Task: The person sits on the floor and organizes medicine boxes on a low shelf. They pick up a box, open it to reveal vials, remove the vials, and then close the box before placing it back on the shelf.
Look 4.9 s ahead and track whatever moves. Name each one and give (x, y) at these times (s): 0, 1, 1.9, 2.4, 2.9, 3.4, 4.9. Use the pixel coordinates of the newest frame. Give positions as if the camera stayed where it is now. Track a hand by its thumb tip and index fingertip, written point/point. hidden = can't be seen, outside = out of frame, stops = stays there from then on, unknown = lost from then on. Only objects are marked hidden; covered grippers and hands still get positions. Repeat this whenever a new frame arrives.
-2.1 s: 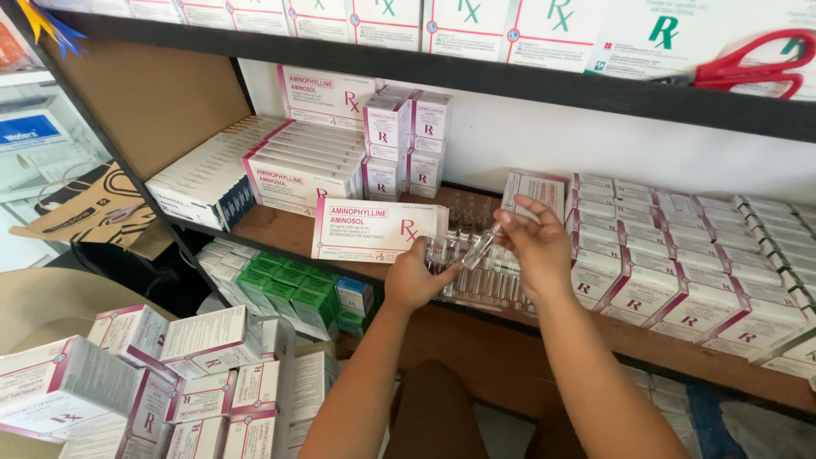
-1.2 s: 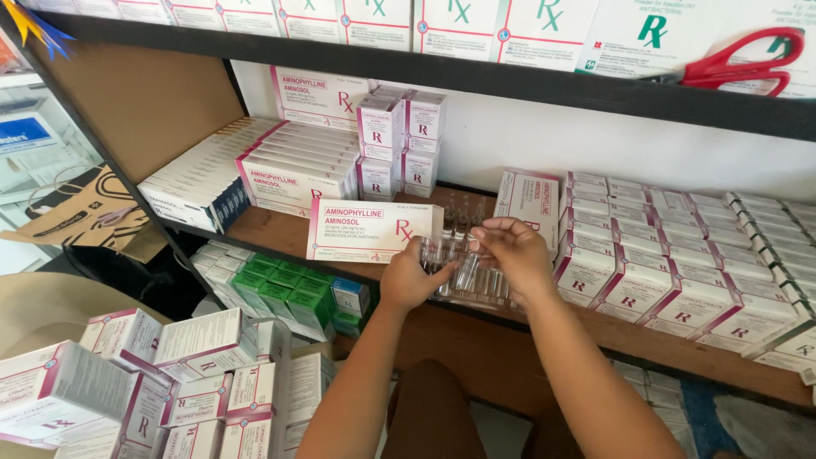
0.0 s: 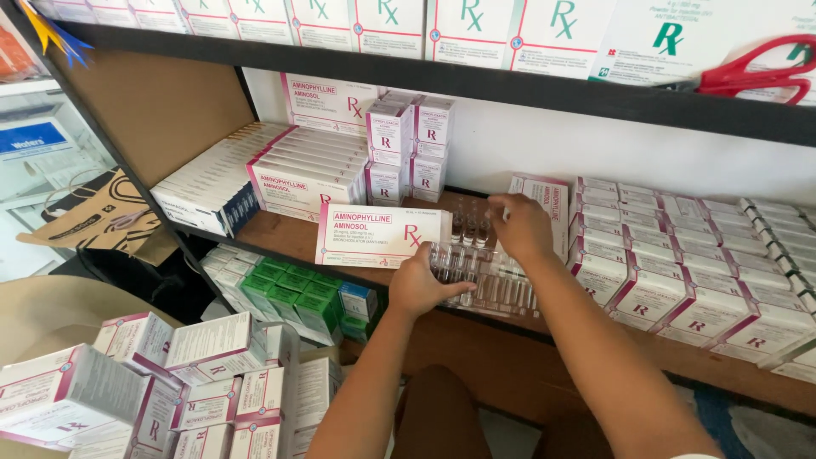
clear glass ampoule: (491, 224) (502, 277) (493, 276) (483, 279) (483, 275) hidden hidden
clear glass ampoule: hidden hidden hidden hidden (473, 222) (490, 224) (497, 281)
right hand: (493, 213)/(491, 200) (513, 245)/(499, 231) (509, 248)/(511, 240) (479, 271)/(497, 250) (474, 219)/(481, 202) (503, 211)/(505, 198) (516, 250)/(502, 252)

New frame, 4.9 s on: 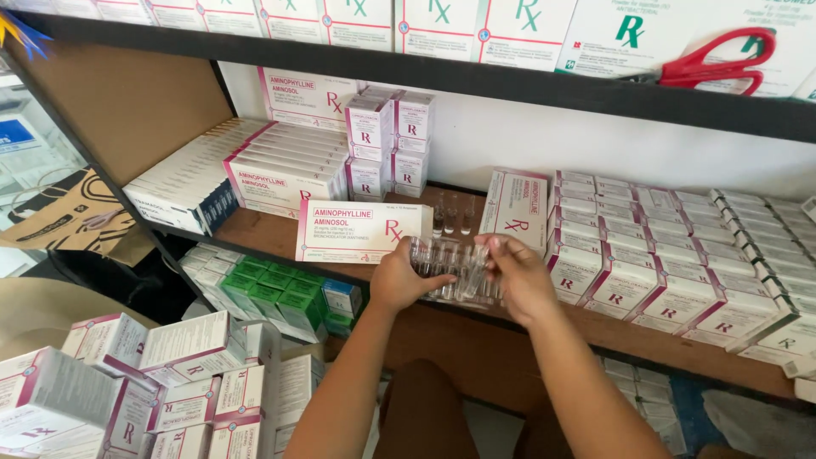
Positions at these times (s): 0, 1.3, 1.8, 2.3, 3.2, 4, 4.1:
clear plastic ampoule tray: (462, 272) (476, 278) (466, 275) (468, 279) (477, 283) stops
clear glass ampoule: hidden (441, 214) (432, 212) (436, 189) (472, 248) (485, 264) (485, 267)
left hand: (452, 282)/(418, 251) (427, 256)/(411, 238) (442, 208)/(431, 195) (435, 163)/(428, 167) (486, 217)/(485, 220) (505, 245)/(496, 234) (508, 244)/(499, 233)
right hand: (494, 241)/(481, 243) (525, 308)/(538, 300) stops

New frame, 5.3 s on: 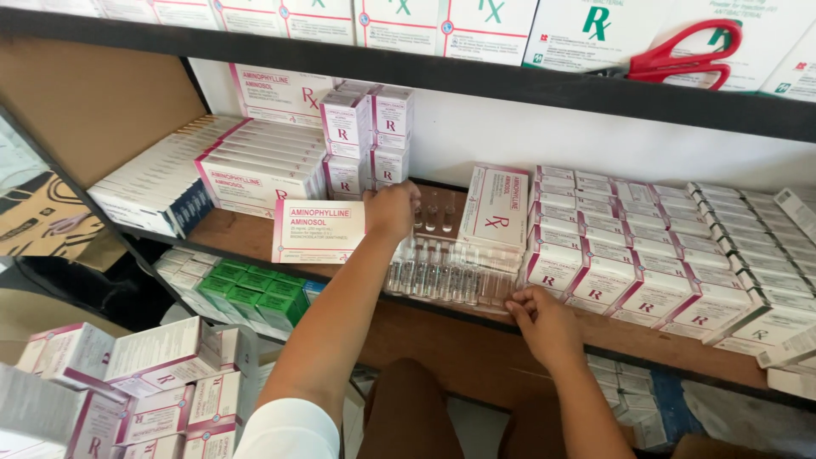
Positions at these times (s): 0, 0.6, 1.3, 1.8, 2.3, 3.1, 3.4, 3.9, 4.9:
clear glass ampoule: (417, 215) (445, 230) (467, 265) (487, 268) (486, 276) (484, 279) (484, 279) hidden hidden
clear glass ampoule: (431, 215) (431, 215) (431, 215) (431, 215) (431, 215) (435, 209) (446, 195) (467, 278) (483, 278)
left hand: (408, 201)/(417, 197) (427, 194)/(433, 186) (465, 232)/(478, 224) (505, 244)/(512, 230) (498, 266)/(500, 251) (430, 197)/(433, 187) (426, 165)/(425, 153) (469, 243)/(466, 237) (484, 244)/(492, 236)

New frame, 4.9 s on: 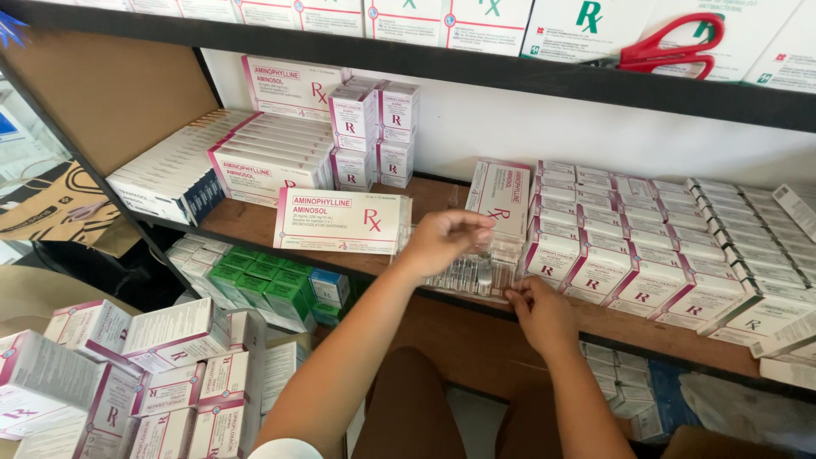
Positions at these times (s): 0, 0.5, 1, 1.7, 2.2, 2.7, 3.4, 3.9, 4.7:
clear glass ampoule: (454, 200) (454, 200) (454, 208) (451, 184) (445, 236) (452, 249) (515, 273) (518, 273) hidden
left hand: (486, 233)/(494, 226) (506, 262)/(506, 246) (462, 203)/(456, 180) (430, 164)/(428, 158) (435, 210)/(439, 205) (450, 220)/(460, 211) (519, 264)/(524, 237) (503, 281)/(490, 230) (507, 263)/(495, 225)

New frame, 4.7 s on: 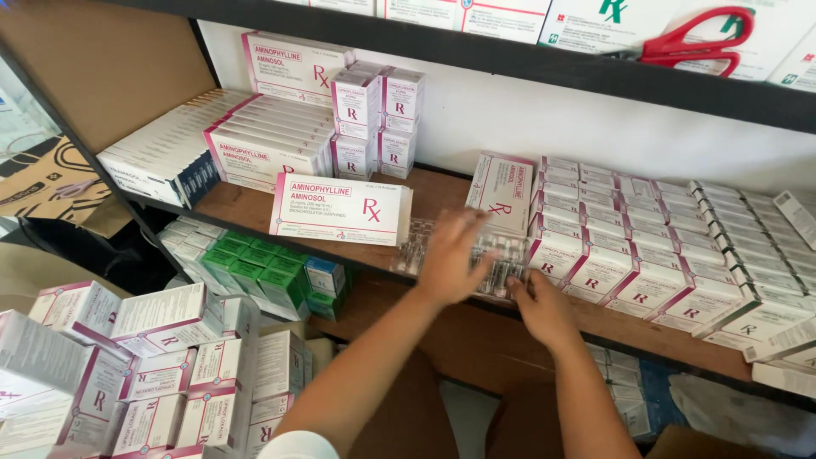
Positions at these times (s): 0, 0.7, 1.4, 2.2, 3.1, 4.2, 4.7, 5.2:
white and pink Aminophylline box: (339, 210) (327, 221) (347, 219) (364, 214) (362, 234) (354, 231) stops
clear plastic ampoule tray: (460, 259) (471, 253) (489, 236) (476, 255) (469, 258) (460, 263) (434, 254) (436, 255)
left hand: (501, 254)/(491, 215) (395, 227)/(384, 208) (415, 185)/(409, 193) (436, 199)/(437, 210) (362, 285)/(414, 203) (395, 213)/(399, 205) stops
right hand: (511, 280)/(517, 287) (520, 280)/(525, 276) (537, 272)/(538, 268) (526, 279)/(527, 267) (515, 281)/(518, 269) (473, 299)/(521, 273) (402, 306)/(453, 260) (406, 301)/(446, 262)

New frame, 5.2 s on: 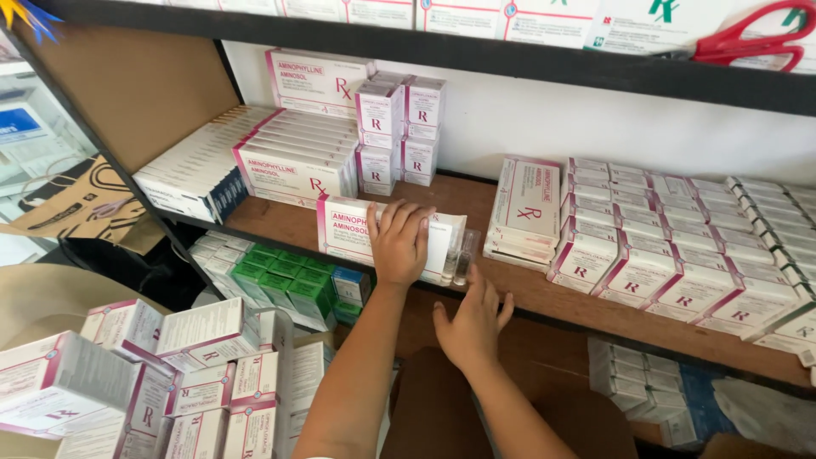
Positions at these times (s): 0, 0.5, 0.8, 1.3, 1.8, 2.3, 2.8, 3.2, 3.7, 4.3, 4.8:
white and pink Aminophylline box: (388, 238) (390, 236) (397, 232) (505, 216) (511, 229) (507, 236) (511, 234) (511, 235) (511, 239) (501, 234) (497, 233)
left hand: (426, 220)/(430, 210) (448, 230)/(432, 205) (467, 217)/(444, 208) (464, 163)/(462, 168) (478, 189)/(482, 183) (477, 185)/(489, 181) (480, 189)/(490, 186) (474, 188)/(486, 190) (478, 191)/(483, 198) (477, 177)/(481, 184) (480, 172)/(477, 179)
right hand: (438, 306)/(478, 266) (426, 308)/(446, 266) (448, 309)/(462, 272) (542, 217)/(580, 185) (560, 195)/(561, 191) (558, 184)/(550, 185) (558, 187)/(551, 189) (555, 188)/(552, 193) (554, 194)/(555, 200) (545, 184)/(546, 186) (540, 184)/(547, 185)

